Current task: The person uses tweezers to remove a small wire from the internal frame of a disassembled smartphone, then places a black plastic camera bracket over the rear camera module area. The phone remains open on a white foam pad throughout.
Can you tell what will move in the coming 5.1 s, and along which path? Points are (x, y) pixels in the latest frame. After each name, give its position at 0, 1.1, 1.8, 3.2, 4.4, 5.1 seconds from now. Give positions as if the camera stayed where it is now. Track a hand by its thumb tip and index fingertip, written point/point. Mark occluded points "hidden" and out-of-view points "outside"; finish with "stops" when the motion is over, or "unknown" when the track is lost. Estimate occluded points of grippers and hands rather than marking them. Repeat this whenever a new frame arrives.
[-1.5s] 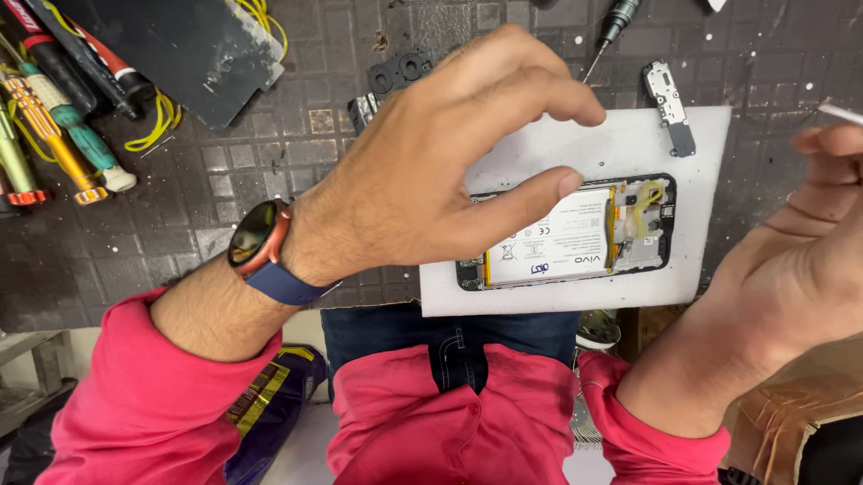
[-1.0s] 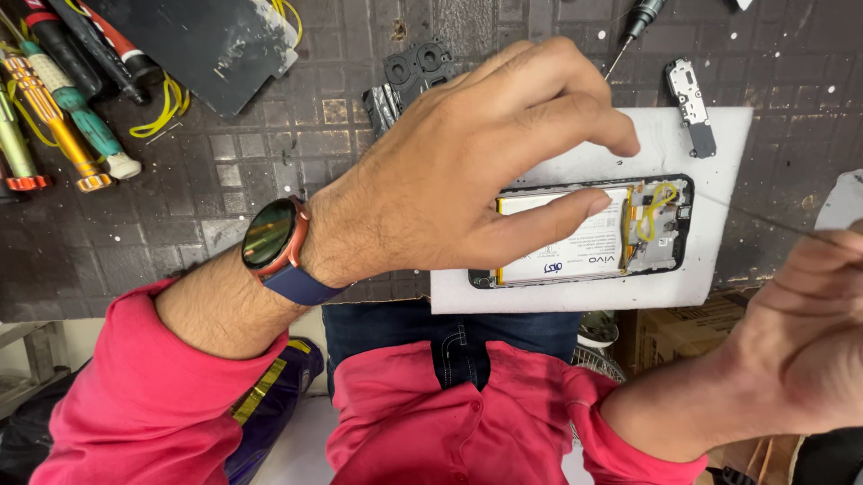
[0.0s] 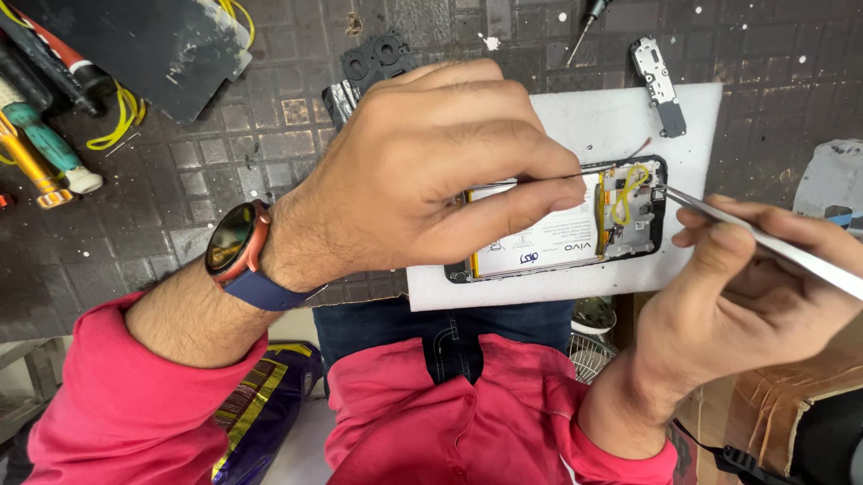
metal tweezers: (775, 245) (794, 224) hidden (632, 325) (713, 225) (746, 330)
thin black antenna wire: (573, 174) (581, 170) (560, 169) (549, 147) (539, 167) (545, 194)
yellow rubber band: (628, 194) (671, 192) (750, 99) stops
white foam pad: (560, 198) (560, 198) (560, 198) (536, 207) (528, 173) (514, 182)
opened smartphone with white battery: (556, 220) (556, 220) (556, 220) (528, 231) (530, 195) (515, 202)
left hand: (555, 203)/(554, 177) (563, 195)/(556, 178) (545, 199)/(533, 184) (554, 159)/(526, 144) (533, 181)/(505, 167) (527, 205)/(508, 197)
right hand: (726, 239)/(773, 235) (773, 204)/(788, 209) outside/(858, 145) (518, 317)/(607, 259) (662, 175)/(682, 175) (757, 238)/(793, 221)

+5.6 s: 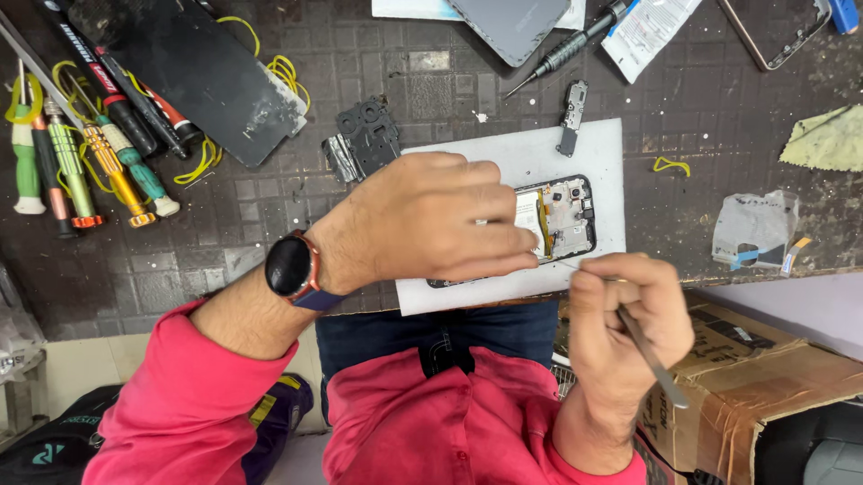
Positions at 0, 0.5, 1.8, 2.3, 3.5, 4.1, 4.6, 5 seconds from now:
metal tweezers: (631, 327) (685, 344) (693, 141) stops
thin black antenna wire: (541, 252) (572, 256) (545, 248) (546, 256) (557, 283) (508, 291) (501, 294) (500, 296)
left hand: (528, 261)/(512, 241) (514, 228)/(514, 215) (512, 251)/(532, 225) (514, 270)/(527, 248) (501, 234)/(508, 199) (462, 293)/(465, 285) (458, 295)/(459, 287) (461, 300)/(454, 290)
right hand: (580, 265)/(598, 264) (644, 285)/(667, 287) (578, 291)/(566, 247) (566, 262)/(581, 266) (600, 269)/(589, 289) (528, 286)/(529, 305) (518, 291)/(516, 305) (521, 287)/(517, 304)

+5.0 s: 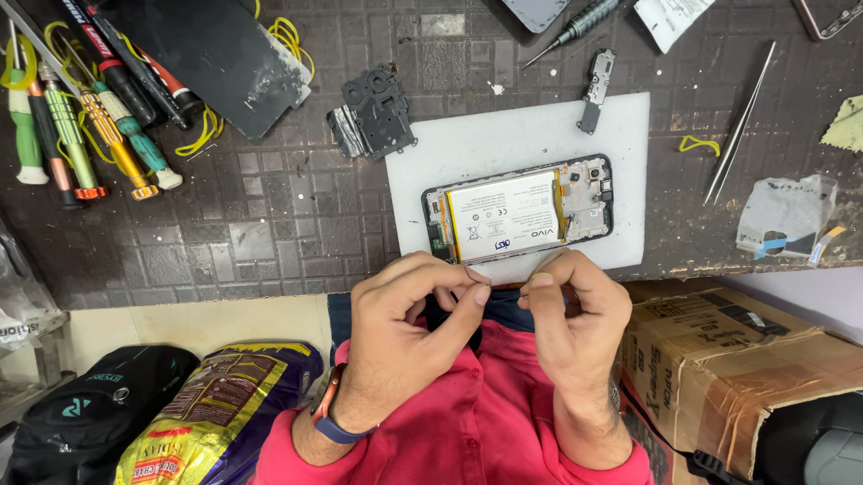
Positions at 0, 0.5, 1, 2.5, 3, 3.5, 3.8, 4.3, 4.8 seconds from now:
thin black antenna wire: (520, 283) (491, 286) (479, 281) (464, 250) (452, 231) stops
left hand: (481, 287)/(474, 277) (471, 282)/(461, 284) (469, 280)/(458, 287) (440, 256)/(432, 260) (425, 238)/(420, 223) (422, 232)/(419, 221) (425, 237)/(423, 226) stops
right hand: (541, 274)/(537, 291) (487, 292)/(512, 291) (477, 285)/(488, 282) (471, 248)/(475, 242) (465, 231)/(467, 223) (467, 237)/(461, 230) stops

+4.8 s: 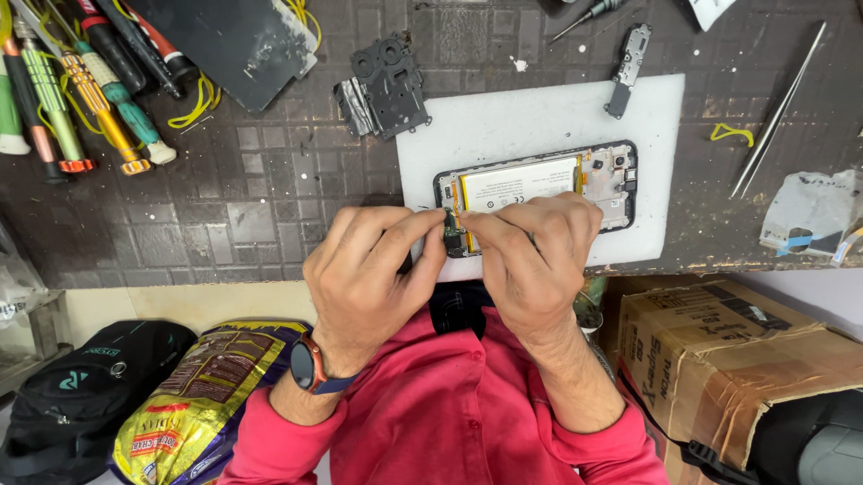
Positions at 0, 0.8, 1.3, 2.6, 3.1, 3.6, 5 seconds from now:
thin black antenna wire: (458, 218) (460, 216) (461, 221) (464, 220) (467, 229) (456, 250) (485, 245)
left hand: (434, 225)/(433, 213) (425, 246)/(450, 206) (416, 240)/(444, 212) (420, 243)/(451, 213) (418, 243)/(452, 214) (417, 245)/(451, 215) (419, 248)/(455, 223)
right hand: (481, 220)/(470, 217) (475, 221)/(472, 214) (473, 219)/(474, 213) (474, 223)/(474, 214) (472, 228)/(483, 225) (462, 254)/(470, 249) (490, 248)/(498, 243)

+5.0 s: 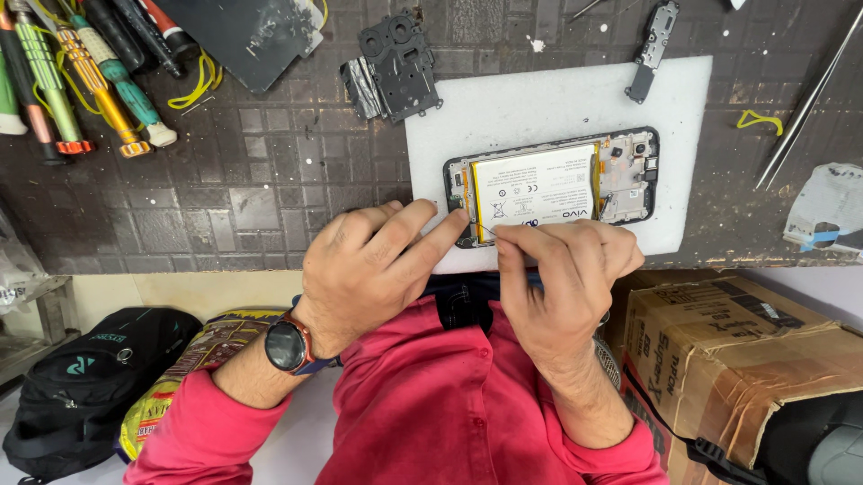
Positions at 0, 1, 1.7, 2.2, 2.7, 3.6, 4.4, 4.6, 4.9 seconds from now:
thin black antenna wire: (494, 234) (491, 237) (481, 261) (468, 265) (484, 265) (460, 270) (449, 279) (462, 281) (462, 281)
left hand: (425, 237)/(463, 211) (428, 242)/(459, 214) (434, 240)/(465, 216) (431, 241)/(461, 210) (430, 240)/(464, 217) (420, 235)/(457, 204) (459, 244)/(445, 201) (458, 245)/(447, 200) (452, 250)/(450, 203)
right hand: (499, 238)/(506, 232) (497, 241)/(505, 237) (485, 269)/(492, 263) (473, 275)/(480, 268) (489, 276)/(496, 271) (471, 287)/(475, 279) (454, 292)/(464, 280) (488, 269)/(489, 264) (502, 235)/(485, 224)

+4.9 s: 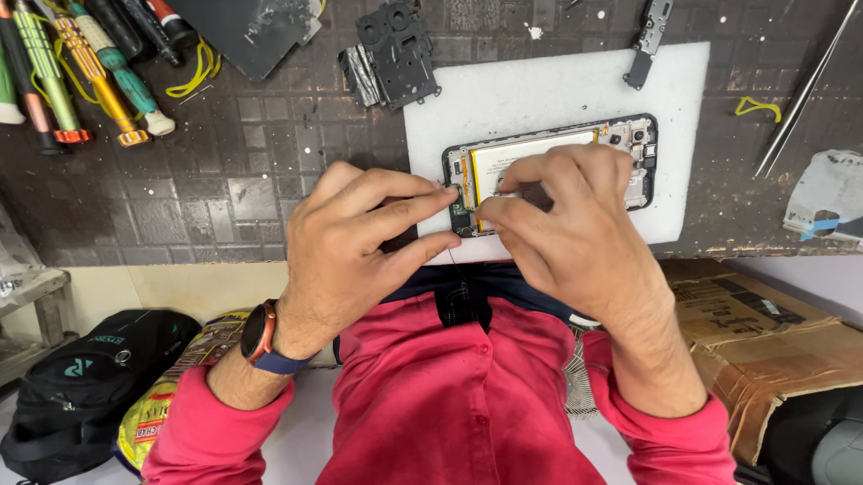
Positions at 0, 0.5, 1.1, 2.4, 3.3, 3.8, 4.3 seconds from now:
thin black antenna wire: (458, 276) (458, 276) (458, 276) (458, 276) (500, 255) (510, 253) (512, 253)
left hand: (451, 241)/(449, 193) (443, 239)/(447, 192) (447, 232)/(447, 188) (447, 244)/(438, 199) (448, 242)/(459, 211) (445, 247)/(469, 223) (439, 245)/(464, 225)
right hand: (500, 227)/(484, 216) (494, 228)/(475, 217) (482, 232)/(472, 222) (420, 317)/(460, 299) (506, 262)/(521, 268) (513, 258)/(531, 262) (517, 259)/(534, 262)

